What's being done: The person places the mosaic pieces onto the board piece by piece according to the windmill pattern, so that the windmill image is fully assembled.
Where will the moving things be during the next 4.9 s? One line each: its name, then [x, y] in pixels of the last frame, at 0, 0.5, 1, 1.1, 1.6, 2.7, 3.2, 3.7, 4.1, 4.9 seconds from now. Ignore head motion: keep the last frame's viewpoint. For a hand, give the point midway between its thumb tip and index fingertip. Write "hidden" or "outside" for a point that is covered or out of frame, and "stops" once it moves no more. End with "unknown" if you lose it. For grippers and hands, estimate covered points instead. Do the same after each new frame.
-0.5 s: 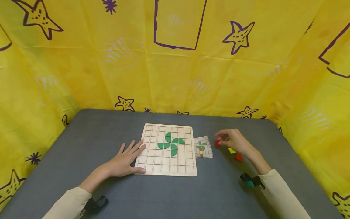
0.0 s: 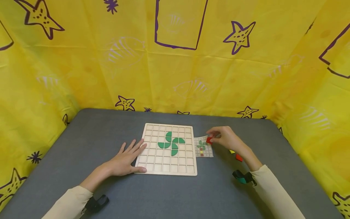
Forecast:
red square tile: [209, 140] [198, 141] [184, 145] [183, 147] [181, 145] [175, 146] [168, 150] [167, 152] stops
right hand: [207, 139] [195, 139] [181, 144] [179, 145] [176, 144] [170, 144] [163, 149] [161, 151] [159, 152] [174, 146]

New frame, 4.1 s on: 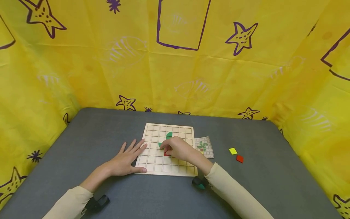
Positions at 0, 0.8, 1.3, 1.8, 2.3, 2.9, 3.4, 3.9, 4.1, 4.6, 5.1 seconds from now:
yellow square tile: [233, 151] [233, 151] [233, 151] [233, 151] [233, 151] [234, 151] [232, 150] [224, 148] [221, 147] [208, 148] [194, 152]
right hand: [160, 152] [175, 146] [193, 142] [211, 143] [225, 149] [231, 150] [230, 147] [223, 146] [219, 146] [206, 147] [191, 150]

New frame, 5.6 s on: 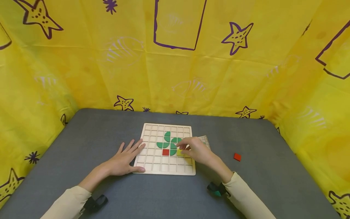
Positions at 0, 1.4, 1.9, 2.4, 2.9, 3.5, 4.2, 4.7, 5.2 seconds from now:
yellow square tile: [180, 153] [165, 160] stops
right hand: [177, 151] [161, 158] [162, 158] [170, 154] [190, 152] [216, 153] [235, 155] stops

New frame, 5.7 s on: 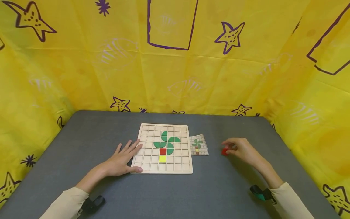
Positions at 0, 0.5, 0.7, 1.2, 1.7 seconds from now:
red square tile: [225, 151] [213, 152] [207, 152] [189, 154] [173, 164]
right hand: [224, 149] [211, 152] [205, 152] [186, 154] [169, 164]

